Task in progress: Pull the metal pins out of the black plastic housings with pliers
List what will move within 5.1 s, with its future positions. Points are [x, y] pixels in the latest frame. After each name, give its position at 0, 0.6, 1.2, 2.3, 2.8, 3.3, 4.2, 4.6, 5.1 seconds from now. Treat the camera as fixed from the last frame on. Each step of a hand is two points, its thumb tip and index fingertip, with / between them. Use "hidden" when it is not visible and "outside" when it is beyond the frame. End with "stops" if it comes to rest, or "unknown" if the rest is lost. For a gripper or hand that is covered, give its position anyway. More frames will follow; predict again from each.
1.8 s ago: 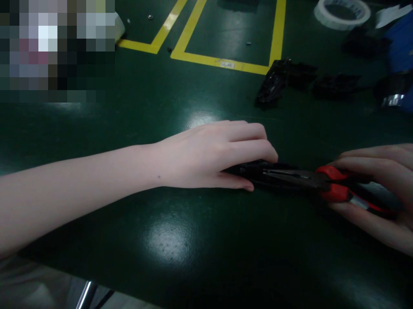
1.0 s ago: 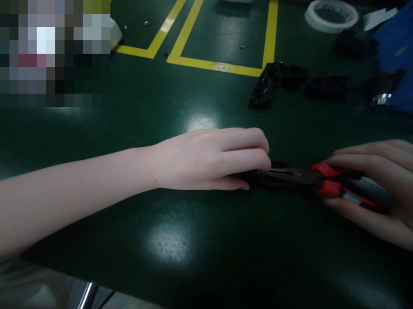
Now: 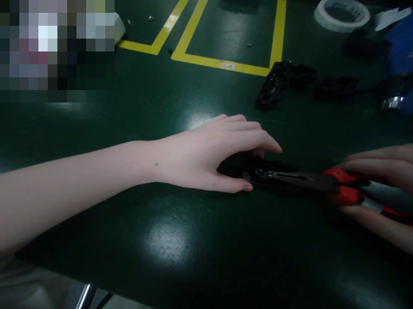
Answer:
red-handled needle-nose pliers: [330, 185] [332, 185] [329, 186] [338, 192] [361, 184] [365, 183] [359, 170] [361, 174] [365, 174]
black plastic housing: [263, 174] [263, 173] [267, 183] [274, 171] [285, 185] [289, 203] [306, 187] [294, 190] [283, 185]
left hand: [254, 189]/[280, 159] [253, 187]/[278, 168] [250, 183]/[276, 175] [254, 180]/[267, 183] [257, 192]/[273, 183] [256, 196]/[272, 188] [282, 190]/[270, 192] [273, 188]/[263, 191] [261, 183]/[261, 182]
right hand: [339, 204]/[337, 173] [339, 202]/[335, 174] [335, 203]/[333, 176] [338, 203]/[342, 172] [353, 198]/[361, 165] [345, 192]/[358, 165] [336, 186]/[358, 157] stops

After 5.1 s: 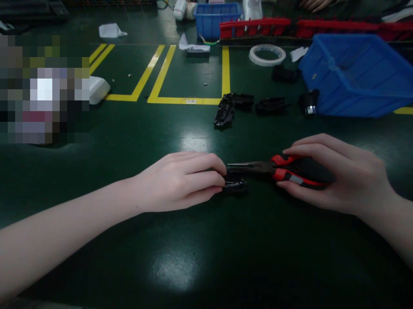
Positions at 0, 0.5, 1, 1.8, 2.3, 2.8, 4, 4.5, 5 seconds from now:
red-handled needle-nose pliers: [271, 168] [272, 168] [274, 162] [280, 162] [280, 163] [278, 154] stops
black plastic housing: [231, 185] [226, 182] [220, 176] [218, 173] [220, 177] [202, 164] [209, 182] stops
small metal pin: hidden hidden [222, 178] [222, 179] [222, 180] hidden [218, 186] [218, 185] [214, 185]
left hand: [217, 187]/[222, 186] [213, 183]/[218, 185] [211, 178]/[217, 184] [212, 179]/[220, 186] [213, 179]/[218, 183] [231, 162]/[235, 172] [216, 200]/[222, 174] stops
right hand: [282, 179]/[284, 156] [282, 179]/[285, 156] [279, 174]/[281, 146] [280, 177]/[279, 147] [281, 177]/[278, 145] [258, 189]/[247, 171] [228, 183]/[223, 186] [226, 182]/[223, 185] [221, 184]/[218, 187]

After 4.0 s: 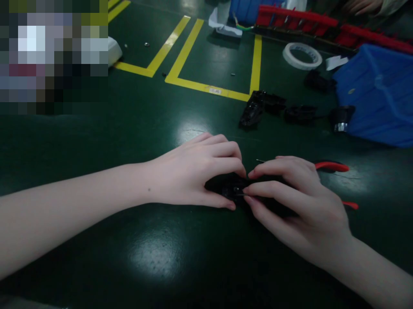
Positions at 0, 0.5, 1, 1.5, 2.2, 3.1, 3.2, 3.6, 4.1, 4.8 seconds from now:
red-handled needle-nose pliers: [319, 167] [319, 167] [319, 167] [319, 167] [319, 167] [300, 174] [299, 175] [300, 175] [300, 175] [321, 183]
black plastic housing: [231, 188] [230, 189] [229, 187] [228, 187] [254, 199] [267, 194] [267, 193] [264, 189] [267, 193] [251, 189]
left hand: [236, 210]/[243, 180] [237, 209]/[243, 181] [236, 208]/[241, 181] [235, 209]/[242, 180] [244, 195]/[247, 196] [248, 185]/[244, 204] [245, 184]/[241, 205] [242, 188]/[251, 195] [253, 201]/[266, 193] [244, 201]/[249, 176]
right hand: [252, 193]/[248, 196] [251, 192]/[247, 195] [246, 193]/[243, 197] [242, 193]/[245, 200] [254, 200]/[250, 195] [305, 185]/[309, 161] [302, 186]/[305, 161] [356, 176]/[351, 165] [379, 180]/[377, 161] [328, 202]/[360, 165]

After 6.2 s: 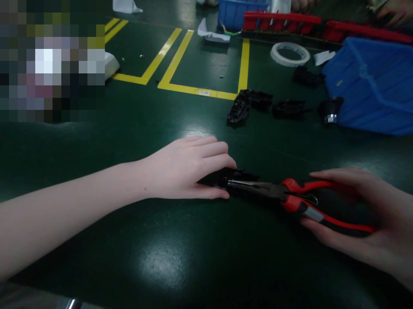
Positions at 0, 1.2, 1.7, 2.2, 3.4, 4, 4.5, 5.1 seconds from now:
red-handled needle-nose pliers: [283, 193] [277, 199] [280, 199] [273, 197] [280, 195] [274, 199] [274, 199] [280, 203]
black plastic housing: [227, 179] [226, 186] [228, 188] [225, 187] [226, 186] [225, 189] [226, 187] [223, 191]
left hand: [229, 196]/[232, 171] [224, 206]/[213, 181] [225, 209]/[216, 181] [225, 208]/[217, 181] [226, 207]/[217, 181] [226, 212]/[218, 180] [228, 212]/[219, 181] [225, 215]/[218, 185]
right hand: [308, 216]/[311, 180] [296, 215]/[297, 182] [302, 212]/[298, 181] [298, 208]/[295, 176] [300, 208]/[297, 177] [294, 214]/[292, 182] [293, 216]/[292, 181] [298, 218]/[296, 183]

